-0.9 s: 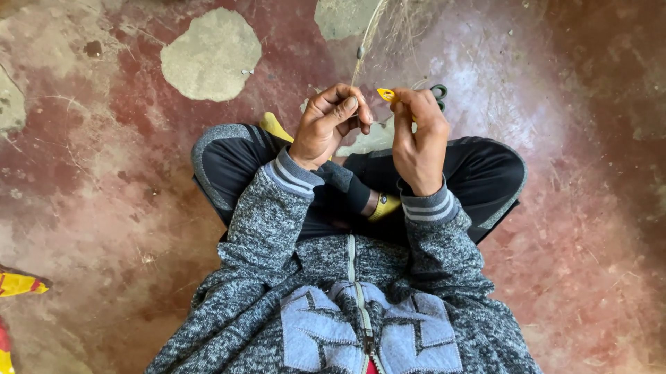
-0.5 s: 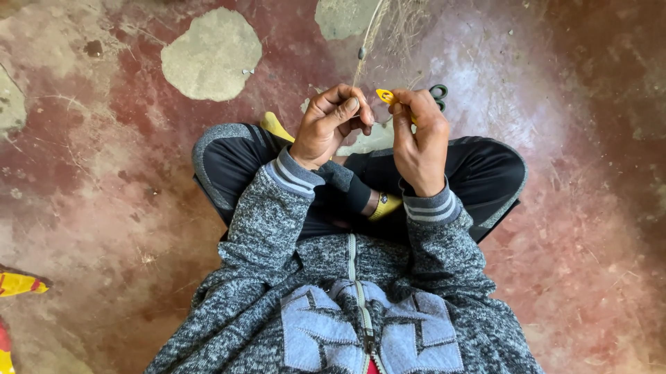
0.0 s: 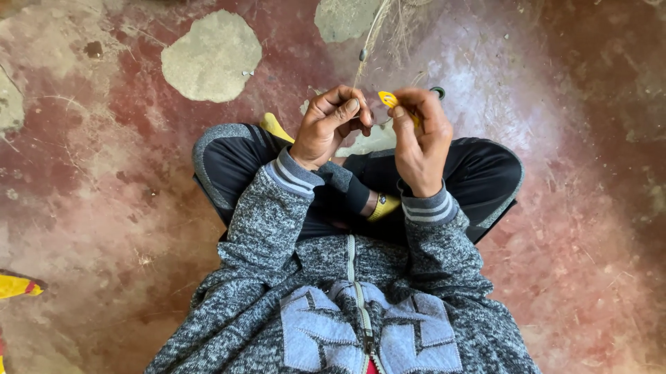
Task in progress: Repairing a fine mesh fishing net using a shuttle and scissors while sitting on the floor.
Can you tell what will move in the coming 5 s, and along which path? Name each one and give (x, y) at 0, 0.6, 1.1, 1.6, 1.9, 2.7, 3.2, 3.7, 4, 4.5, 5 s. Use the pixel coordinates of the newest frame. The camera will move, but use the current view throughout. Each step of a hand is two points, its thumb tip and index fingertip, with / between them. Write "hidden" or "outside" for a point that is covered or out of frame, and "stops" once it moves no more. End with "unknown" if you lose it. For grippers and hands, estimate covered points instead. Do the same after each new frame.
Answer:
yellow netting shuttle: (400, 106) (385, 106) (393, 110) (433, 129) (448, 141) (416, 124) (506, 190) (582, 154) (582, 160) (572, 173) (587, 197)
fine mesh fishing net: (387, 31) (392, 30) (392, 35) (390, 45) (393, 47) (416, 41) (517, 42) (514, 32) (512, 31) (566, 18) (588, 25)
left hand: (356, 101)/(364, 105) (358, 109)/(366, 111) (353, 110)/(360, 112) (349, 110)/(357, 114) (352, 110)/(359, 114) (377, 116)/(384, 108) (436, 6)/(500, 30) (362, 22)/(375, 21) (348, 21)/(355, 18) (343, 32)/(339, 22) (499, 28)/(549, 55)
right hand: (400, 105)/(397, 94) (389, 109)/(395, 83) (404, 115)/(403, 92) (432, 132)/(429, 125) (427, 131)/(426, 128) (401, 103)/(389, 99) (483, 161)/(464, 166) (570, 122)/(551, 128) (568, 127)/(549, 133) (561, 138)/(539, 144) (571, 166)/(551, 173)

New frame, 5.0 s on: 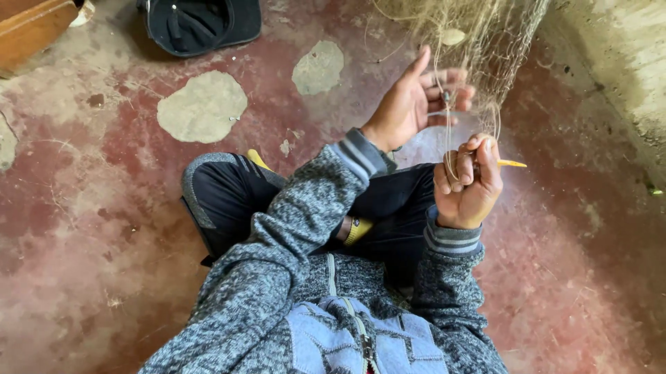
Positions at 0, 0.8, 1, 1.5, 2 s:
yellow netting shuttle: (502, 163) (486, 125) (469, 114) (544, 139) (537, 137)
fine mesh fishing net: (473, 47) (461, 37) (443, 33) (499, 35) (488, 16)
left hand: (420, 52)/(459, 73) (417, 99)/(419, 93) (430, 109)/(431, 100) (413, 56)/(438, 72) (370, 17)/(383, 18)
right hand: (487, 143)/(474, 148) (479, 108)/(451, 94) (445, 94)/(438, 87) (526, 119)/(513, 126) (511, 115)/(500, 128)

